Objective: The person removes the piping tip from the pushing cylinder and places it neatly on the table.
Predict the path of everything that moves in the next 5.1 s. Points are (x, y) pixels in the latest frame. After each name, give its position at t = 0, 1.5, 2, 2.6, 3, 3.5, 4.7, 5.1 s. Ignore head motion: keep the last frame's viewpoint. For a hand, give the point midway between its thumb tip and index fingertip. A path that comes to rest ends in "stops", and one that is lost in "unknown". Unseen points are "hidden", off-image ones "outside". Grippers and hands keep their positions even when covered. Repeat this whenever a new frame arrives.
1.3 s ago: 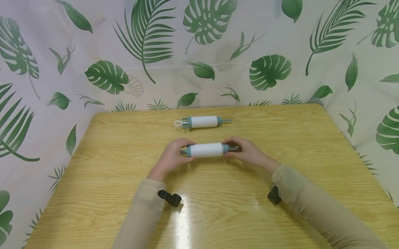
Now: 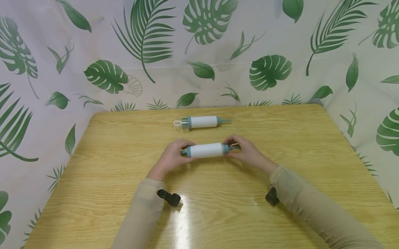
long teal piping tip: (233, 148) (235, 148) (235, 149) (233, 150) (231, 152) (229, 153) (225, 150) (225, 151)
teal screw ring: (226, 149) (228, 149) (227, 150) (225, 150) (222, 152) (221, 152) stops
left hand: (203, 150) (199, 149) (201, 148) (211, 146) (220, 149) stops

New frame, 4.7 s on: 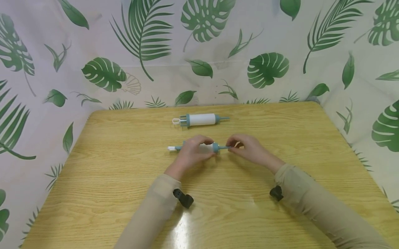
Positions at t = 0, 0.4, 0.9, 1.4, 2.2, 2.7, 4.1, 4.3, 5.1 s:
long teal piping tip: (223, 147) (223, 148) (218, 150) (221, 149) (217, 148) (221, 147) (238, 147) (239, 149) (239, 151)
teal screw ring: (216, 147) (216, 149) (219, 150) (220, 149) (225, 148) (236, 147) (252, 148) stops
left hand: (219, 147) (220, 148) (223, 149) (223, 147) (221, 145) (222, 144) (241, 146) (242, 147) (239, 151)
right hand: (231, 146) (229, 147) (228, 148) (228, 147) (230, 146) (239, 146) (254, 146) stops

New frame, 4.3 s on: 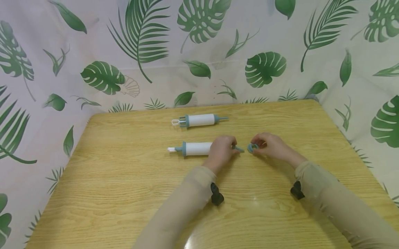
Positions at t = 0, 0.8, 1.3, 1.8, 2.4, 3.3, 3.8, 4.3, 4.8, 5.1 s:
left hand: (241, 147) (239, 150) (236, 144) (225, 132) (212, 122) (197, 120) stops
right hand: (254, 145) (254, 146) (252, 144) (242, 135) (227, 124) (220, 118) (221, 121) stops

